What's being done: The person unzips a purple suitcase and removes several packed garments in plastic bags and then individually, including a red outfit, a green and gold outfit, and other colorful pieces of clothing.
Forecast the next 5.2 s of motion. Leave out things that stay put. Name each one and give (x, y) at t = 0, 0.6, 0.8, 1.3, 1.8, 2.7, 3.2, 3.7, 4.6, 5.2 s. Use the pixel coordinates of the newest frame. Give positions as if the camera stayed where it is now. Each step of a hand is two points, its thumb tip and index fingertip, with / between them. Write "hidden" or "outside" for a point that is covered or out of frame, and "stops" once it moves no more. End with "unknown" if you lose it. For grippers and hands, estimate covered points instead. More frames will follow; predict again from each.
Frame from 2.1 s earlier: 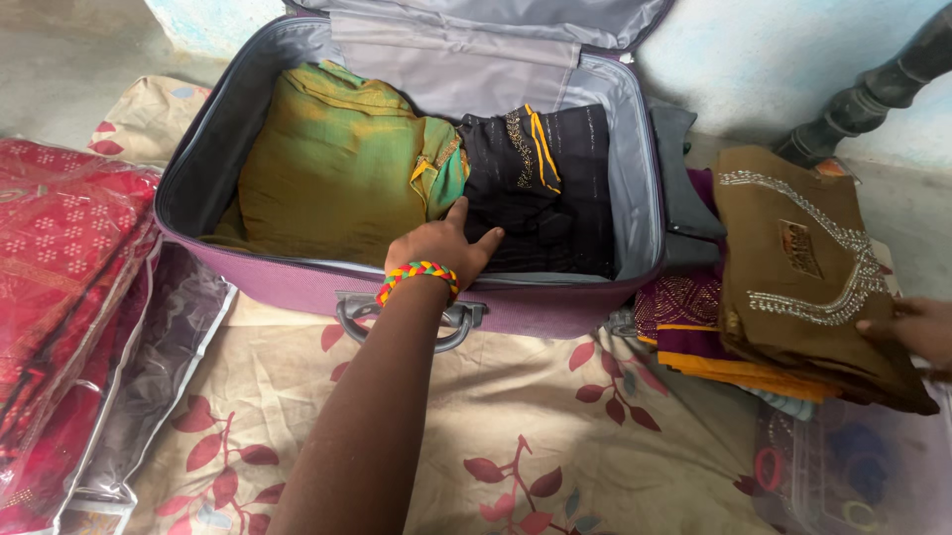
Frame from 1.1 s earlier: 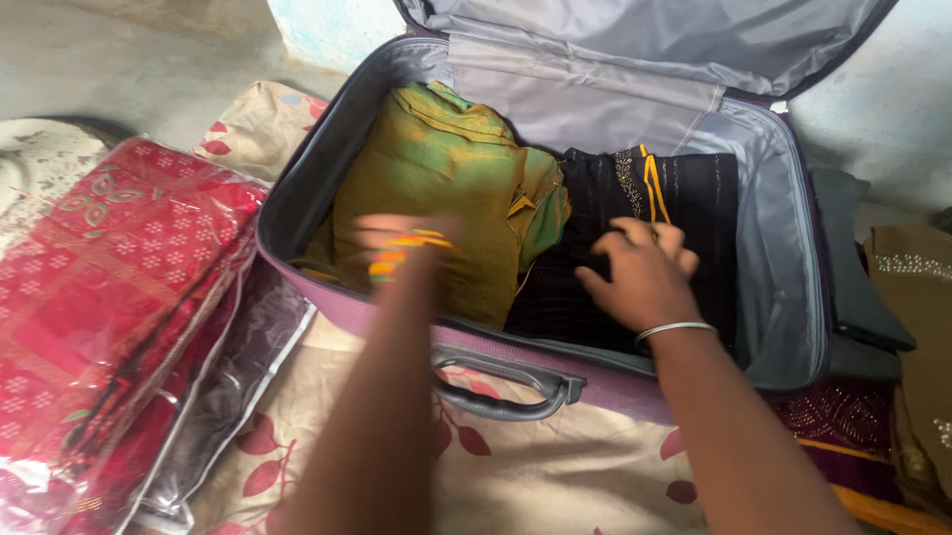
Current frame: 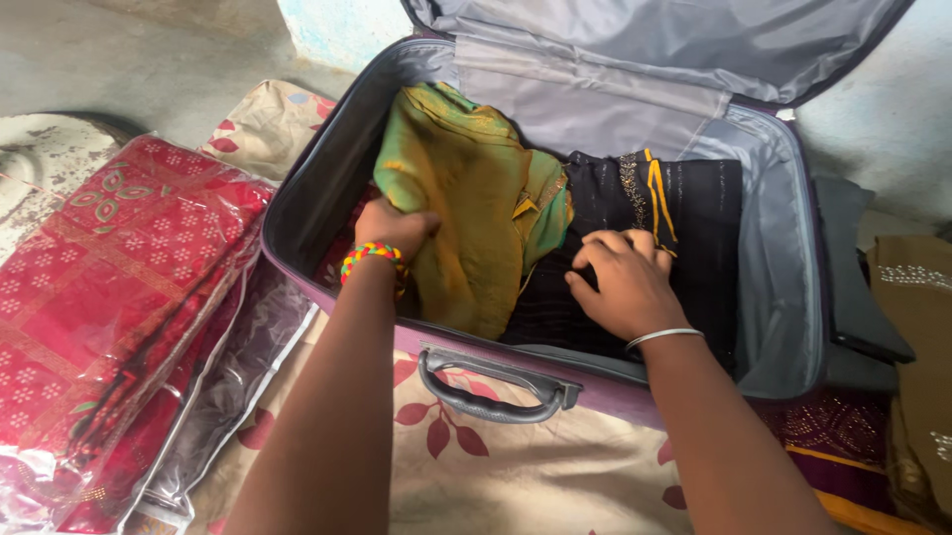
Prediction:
folded green-gold saree: (469, 201) outside hidden outside outside outside outside stops
left hand: (433, 219)/(414, 213) outside outside outside (944, 485)/(879, 422) (628, 327)/(583, 302) (595, 326)/(570, 295) (544, 309)/(498, 244) (545, 308)/(493, 257) (536, 302)/(515, 286)
right hand: (571, 281)/(581, 267) (753, 191)/(646, 181) outside outside outside outside (812, 286)/(805, 260) (573, 305)/(586, 220) (576, 323)/(607, 232) (571, 305)/(604, 273)

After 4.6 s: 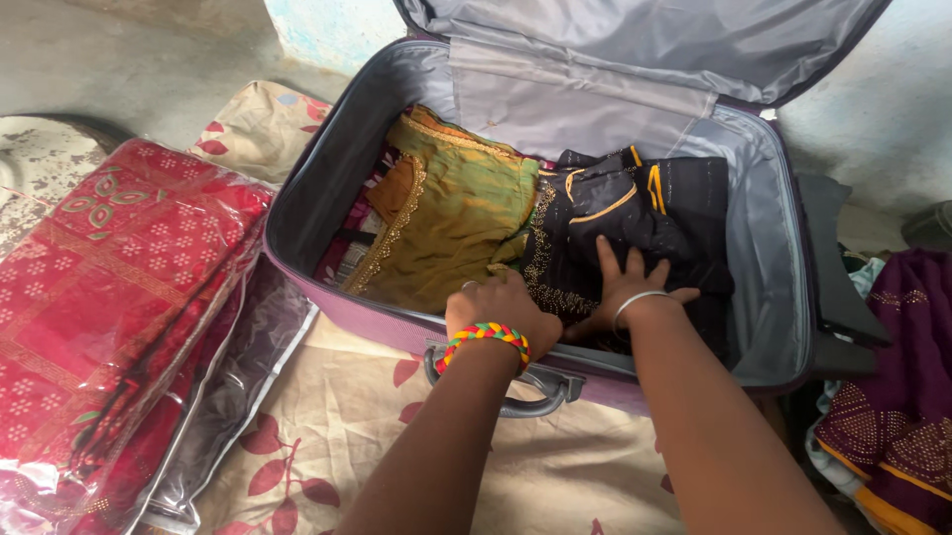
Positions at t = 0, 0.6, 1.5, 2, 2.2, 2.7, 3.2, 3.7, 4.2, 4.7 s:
black garment with gold and yellow trim: (628, 238) (622, 240) (628, 240) (626, 238) (629, 234) (813, 261) outside outside outside outside
left hand: (549, 320)/(495, 267) (540, 313)/(517, 296) (541, 312)/(519, 293) (540, 312)/(518, 295) (541, 311)/(520, 294) (588, 335)/(592, 231) outside (858, 411)/(905, 322) (773, 282)/(685, 271) outside
right hand: (576, 331)/(605, 241) (571, 314)/(601, 281) (590, 307)/(594, 255) (592, 304)/(589, 266) (625, 271)/(651, 250) (798, 224)/(773, 213) outside outside outside (945, 435)/outside

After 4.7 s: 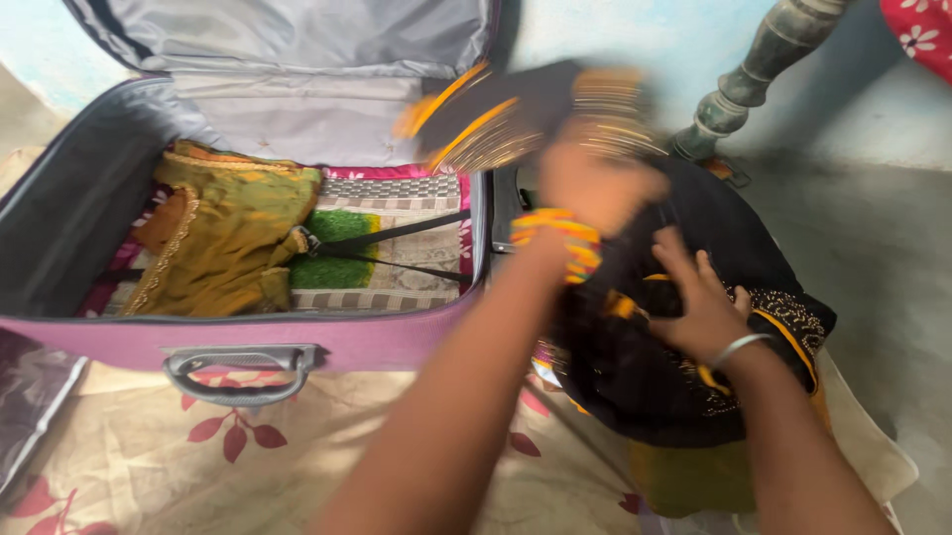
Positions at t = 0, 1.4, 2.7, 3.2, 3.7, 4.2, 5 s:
black garment with gold and yellow trim: (669, 290) (519, 298) stops
green-gold blouse with beaded trim: (226, 233) (226, 233) (302, 250) (278, 250) (319, 226) (576, 83) (725, 228)
left hand: (642, 188)/(624, 162) (279, 343)/(269, 346) (267, 337)/(265, 354) (257, 339)/(264, 354) (262, 334)/(263, 349) (266, 317)/(246, 348) (269, 459)/(227, 356)
right hand: (643, 325)/(666, 234) (349, 284)/(341, 260) (355, 208)/(356, 205) (278, 317)/(253, 292) (304, 221)/(308, 195) (599, 6)/outside (782, 228)/(791, 225)

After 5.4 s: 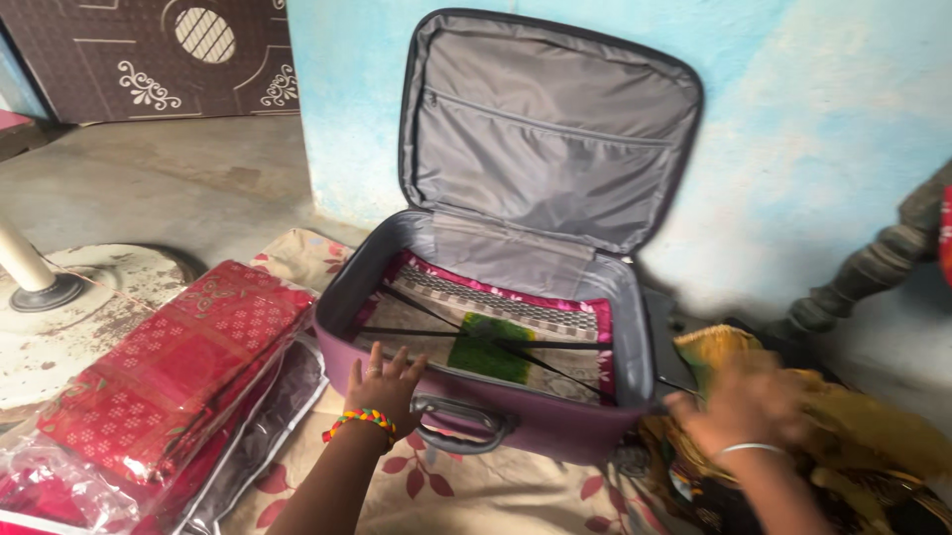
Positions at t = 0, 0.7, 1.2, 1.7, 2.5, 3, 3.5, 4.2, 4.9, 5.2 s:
green-gold blouse with beaded trim: (833, 424) (833, 424) (833, 424) (833, 424) (833, 424) (833, 424) (833, 424) (833, 424) (769, 404) (640, 441)
purple suitcase: (488, 334) (482, 328) (487, 320) (475, 291) (484, 316) (474, 298) (480, 326) stops
left hand: (423, 420)/(423, 353) (404, 383)/(417, 344) (434, 386)/(424, 349) (448, 359)/(439, 356) (433, 421)/(428, 346) (438, 388)/(428, 322) (413, 401)/(413, 355) (386, 491)/(370, 434) (387, 495)/(376, 442) (419, 534)/(399, 450)
right hand: (673, 407)/(730, 370) (524, 420)/(554, 383) (588, 293)/(634, 285) (474, 224)/(475, 230) (535, 436)/(568, 385) (531, 407)/(564, 360) (544, 414)/(562, 391) (689, 521)/(697, 459) (753, 482)/(767, 460) (532, 502)/(532, 477)

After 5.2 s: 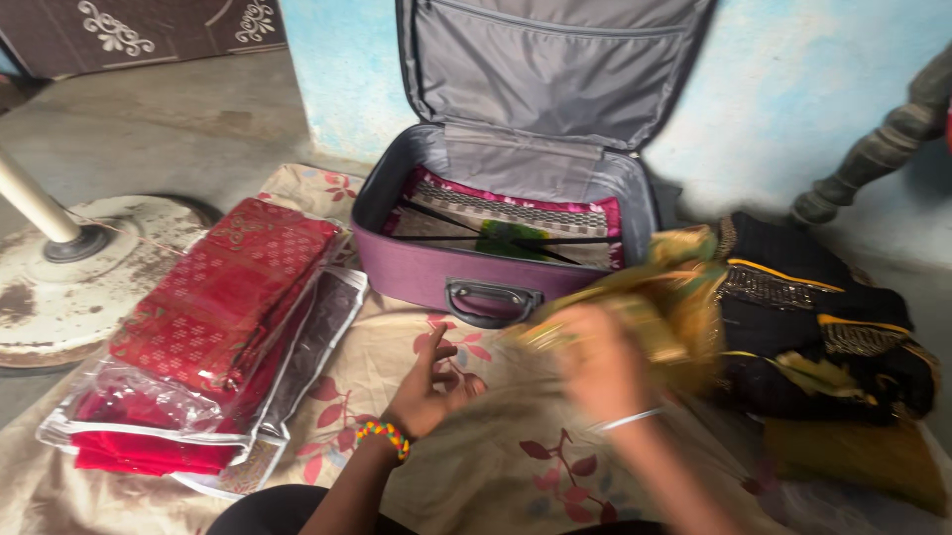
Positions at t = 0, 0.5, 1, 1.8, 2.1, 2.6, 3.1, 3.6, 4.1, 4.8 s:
green-gold blouse with beaded trim: (647, 320) (531, 375) (522, 375) (501, 364) (522, 381) (488, 376) (503, 380) (504, 382) (493, 373) (507, 383)
left hand: (474, 384)/(446, 328) (373, 338)/(372, 340) (370, 360)/(388, 360) (392, 409)/(413, 385) (405, 387)/(420, 366) (473, 426)/(483, 380) (507, 403)/(496, 387) (527, 453)/(508, 375) (511, 432)/(515, 381) (483, 403)/(486, 381)
right hand: (569, 343)/(567, 323) (588, 435)/(600, 412) (607, 412)/(657, 392) (653, 410)/(658, 399) (678, 427)/(675, 423) (530, 455)/(528, 403) (528, 451)/(546, 383) (534, 448)/(569, 387) (531, 421)/(531, 402) (539, 402)/(541, 381)

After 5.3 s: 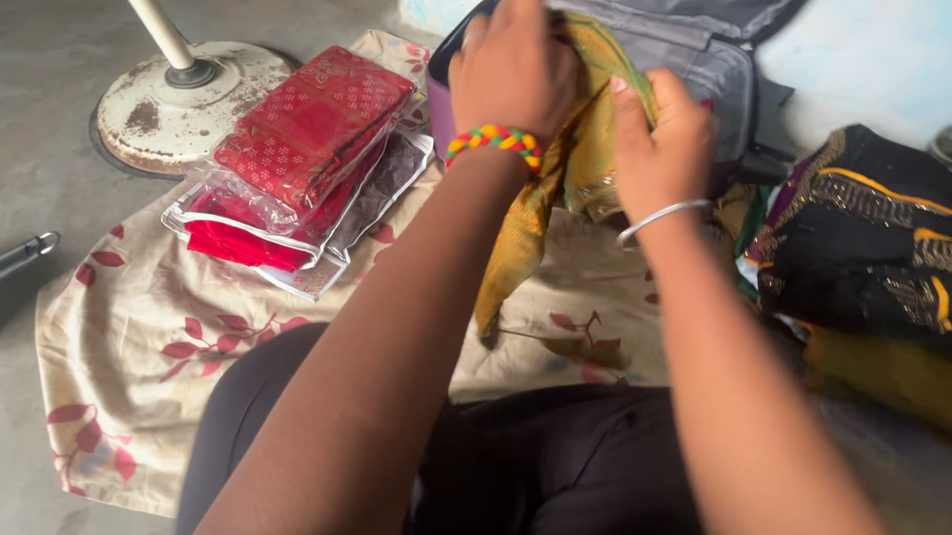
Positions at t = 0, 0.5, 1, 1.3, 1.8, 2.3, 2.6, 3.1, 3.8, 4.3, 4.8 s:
green-gold blouse with beaded trim: (573, 149) (545, 209) (526, 203) (542, 189) (534, 203) (583, 274) (537, 305) (538, 308) (568, 215) (548, 303) (550, 301)
left hand: (557, 48)/outside (473, 255)/(440, 206) (478, 291)/(458, 261) (515, 300)/(473, 228) (529, 311)/(498, 246) (465, 295)/(471, 281) (495, 330)/(486, 298) (483, 292)/(491, 278) (453, 246)/(462, 223) (495, 339)/(504, 296) (492, 357)/(500, 312)
right hand: (618, 79)/(633, 101) (564, 42)/(563, 79) (602, 65)/(592, 58) (627, 69)/(618, 62) (593, 100)/(586, 97) (721, 276)/(716, 265) (553, 368)/(580, 313) (616, 324)/(625, 299) (646, 302)/(646, 274) (560, 358)/(573, 323) (576, 337)/(630, 322)

